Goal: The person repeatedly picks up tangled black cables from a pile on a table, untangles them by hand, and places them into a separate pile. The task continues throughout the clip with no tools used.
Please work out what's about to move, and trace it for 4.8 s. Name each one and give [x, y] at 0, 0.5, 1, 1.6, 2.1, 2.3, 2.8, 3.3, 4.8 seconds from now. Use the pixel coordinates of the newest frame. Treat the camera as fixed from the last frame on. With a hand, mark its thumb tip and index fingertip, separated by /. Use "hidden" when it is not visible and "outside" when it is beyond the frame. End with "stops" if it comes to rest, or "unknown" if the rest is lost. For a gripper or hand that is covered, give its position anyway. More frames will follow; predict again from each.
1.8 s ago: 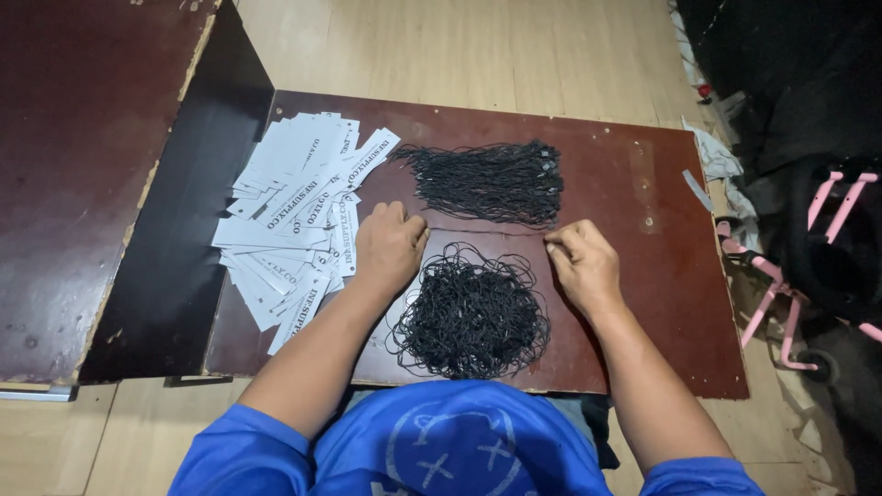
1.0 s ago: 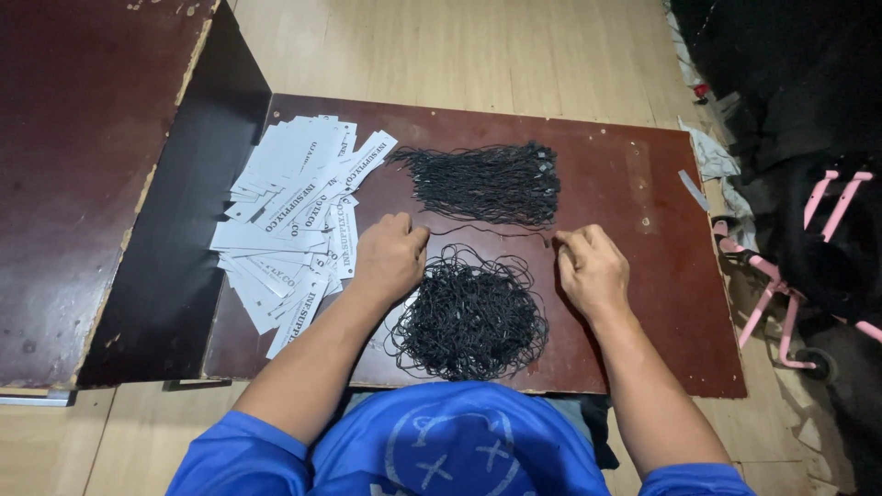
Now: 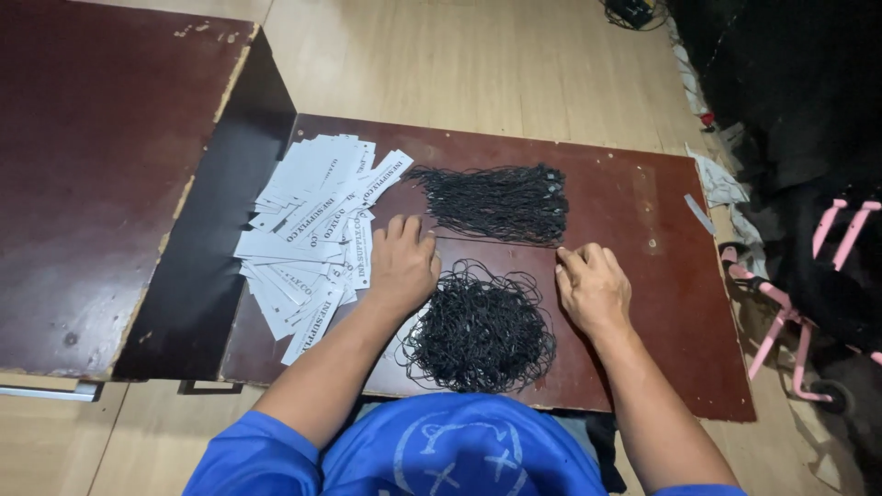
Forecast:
thin black cable: hidden hidden hidden [473, 300] [505, 338] [517, 325] [506, 288] [529, 278] [494, 250]
left hand: [433, 250]/[431, 238] [442, 254]/[432, 224] [440, 249]/[436, 221] [462, 283]/[470, 266] [507, 359]/[502, 364] [498, 338]/[496, 346] [477, 286]/[481, 278] [491, 292]/[497, 294] [431, 254]/[431, 246]
right hand: [560, 267]/[561, 256] [555, 269]/[562, 249] [497, 307]/[491, 302] [476, 329]/[482, 331] [521, 338]/[509, 332] [549, 318]/[546, 324] [528, 304]/[532, 307] [574, 274]/[561, 262] [566, 269]/[554, 263]

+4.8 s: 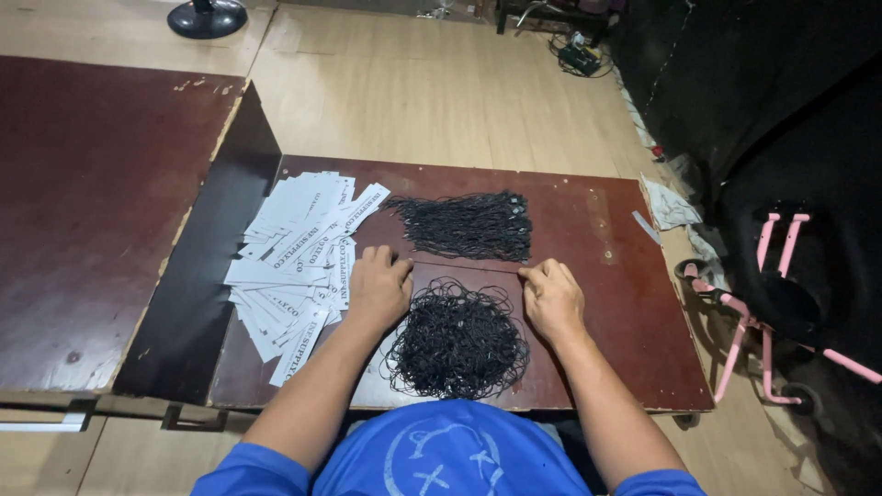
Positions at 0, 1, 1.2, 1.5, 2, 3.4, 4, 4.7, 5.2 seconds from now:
thin black cable: hidden hidden hidden [462, 300] [467, 295] [471, 301] [473, 300] [474, 295] [486, 297]
left hand: [409, 274]/[409, 267] [430, 276]/[436, 256] [454, 301]/[456, 287] [454, 307]/[451, 302] [450, 307]/[452, 300] [465, 300]/[468, 303] [466, 300]/[469, 302] [459, 301]/[461, 306] [477, 309]/[482, 307]
right hand: [531, 281]/[521, 276] [523, 283]/[520, 268] [523, 282]/[516, 272] [461, 324]/[458, 316] [487, 303]/[482, 302] [466, 317]/[469, 307] [484, 304]/[481, 294] [488, 295]/[483, 293] [497, 298]/[492, 295]

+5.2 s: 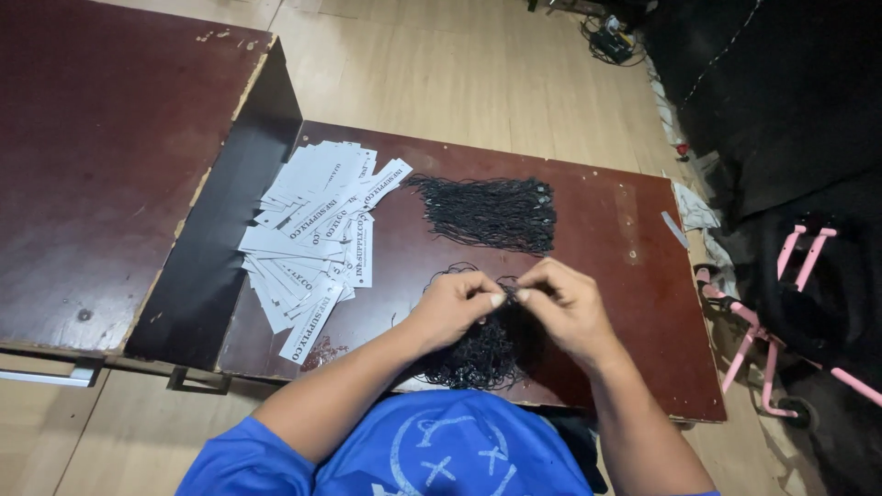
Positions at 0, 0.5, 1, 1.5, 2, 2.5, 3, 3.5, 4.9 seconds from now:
thin black cable: [509, 288] [524, 276] [493, 257] [490, 260] [489, 257] [491, 251] [492, 250] hidden hidden
left hand: [497, 299]/[502, 298] [482, 305]/[484, 307] [437, 254]/[426, 254] [422, 249]/[415, 254] [427, 254]/[428, 257] [440, 263]/[431, 242] [442, 264]/[432, 231] [460, 312]/[453, 303] [450, 288]/[439, 288]
right hand: [520, 290]/[516, 287] [577, 256]/[568, 250] [553, 270]/[553, 265] [564, 274]/[558, 266] [559, 281]/[548, 274] [556, 280]/[549, 269] [551, 280]/[550, 265] stops

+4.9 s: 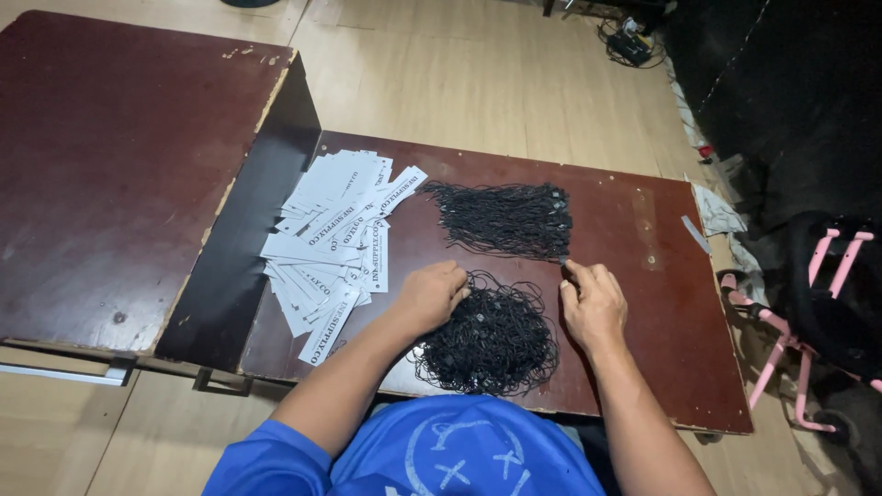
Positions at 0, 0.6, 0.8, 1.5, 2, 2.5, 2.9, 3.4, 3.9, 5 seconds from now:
thin black cable: hidden hidden hidden [491, 285] [490, 286] [488, 290] [486, 290] [504, 285] [524, 268] [502, 265]
left hand: [464, 292]/[453, 292] [462, 296]/[453, 290] [461, 291]/[450, 288] [487, 293]/[483, 299] [485, 290]/[484, 298] [481, 289]/[480, 299] [499, 306]/[505, 278] [472, 290]/[475, 290] [483, 274]/[483, 278] [448, 261]/[440, 259]
right hand: [566, 283]/[567, 267] [565, 281]/[567, 266] [566, 281]/[567, 267] [496, 303]/[491, 292] [490, 300]/[491, 296] [490, 301]/[492, 295] [504, 286]/[505, 289] [532, 289]/[526, 282] [575, 263]/[570, 257] [561, 278]/[560, 273]

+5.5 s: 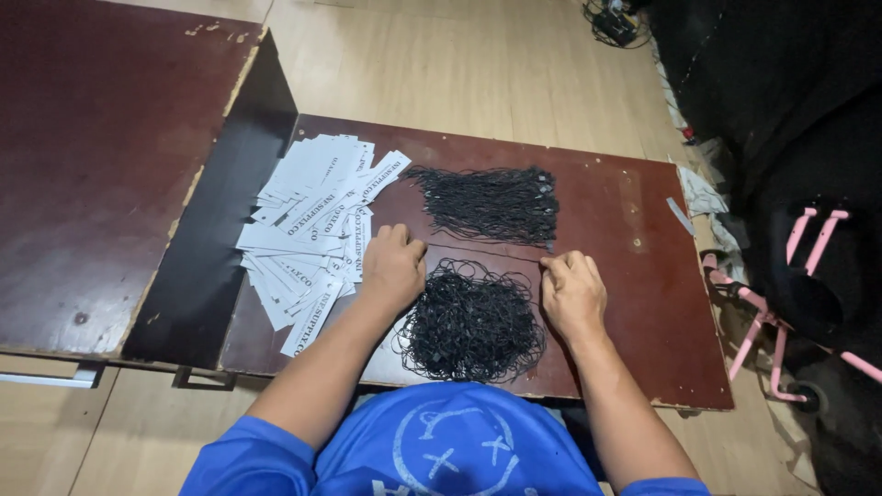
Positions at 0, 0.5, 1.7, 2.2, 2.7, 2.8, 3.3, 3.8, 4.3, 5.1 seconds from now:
left hand: [419, 255]/[418, 256] [430, 254]/[428, 236] [473, 263]/[461, 241] [473, 253]/[457, 230] [470, 247]/[454, 226] [469, 244]/[453, 223] [466, 232]/[451, 212] [432, 241]/[440, 229] [472, 333]/[481, 292] [457, 258]/[463, 245]
right hand: [549, 273]/[543, 266] [549, 270]/[549, 256] [521, 271]/[517, 254] [520, 258]/[517, 242] [525, 260]/[521, 246] [525, 258]/[520, 243] [523, 256]/[519, 242] [528, 274]/[520, 264] [498, 297]/[497, 288] [522, 280]/[520, 277]

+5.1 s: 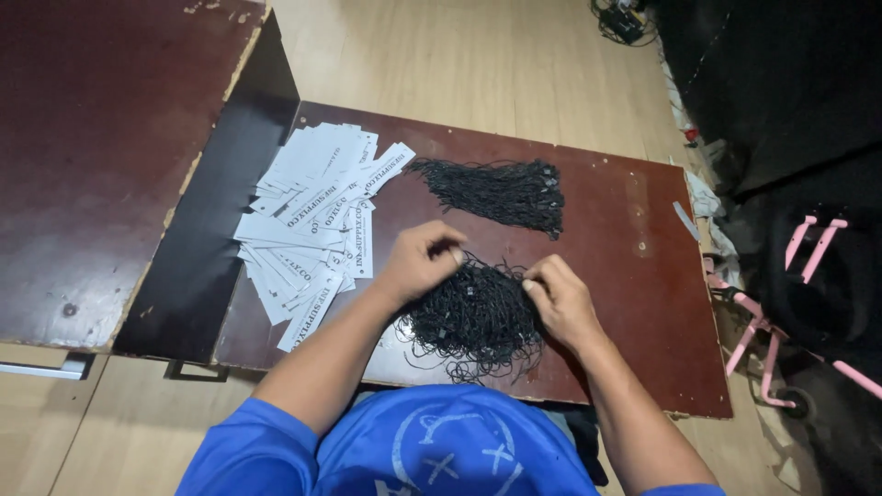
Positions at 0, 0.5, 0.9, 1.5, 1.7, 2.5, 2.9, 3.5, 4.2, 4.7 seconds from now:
thin black cable: hidden [480, 273] [484, 271] [471, 263] [468, 263] [481, 273] [482, 273] [501, 273] [494, 241] [499, 237]
left hand: [462, 256]/[468, 243] [476, 283]/[476, 268] [478, 273]/[478, 265] [464, 269]/[456, 263] [457, 261]/[454, 260] [483, 284]/[473, 278] [480, 284]/[473, 277] [493, 295]/[493, 293] [438, 235]/[428, 232] [426, 234]/[436, 219]
right hand: [526, 281]/[524, 277] [477, 298]/[480, 276] [485, 287]/[487, 289] [484, 274]/[482, 266] [469, 289]/[470, 281] [487, 279]/[486, 274] [491, 277]/[485, 272] [519, 260]/[510, 260] [548, 253]/[550, 248] [568, 259]/[561, 250]

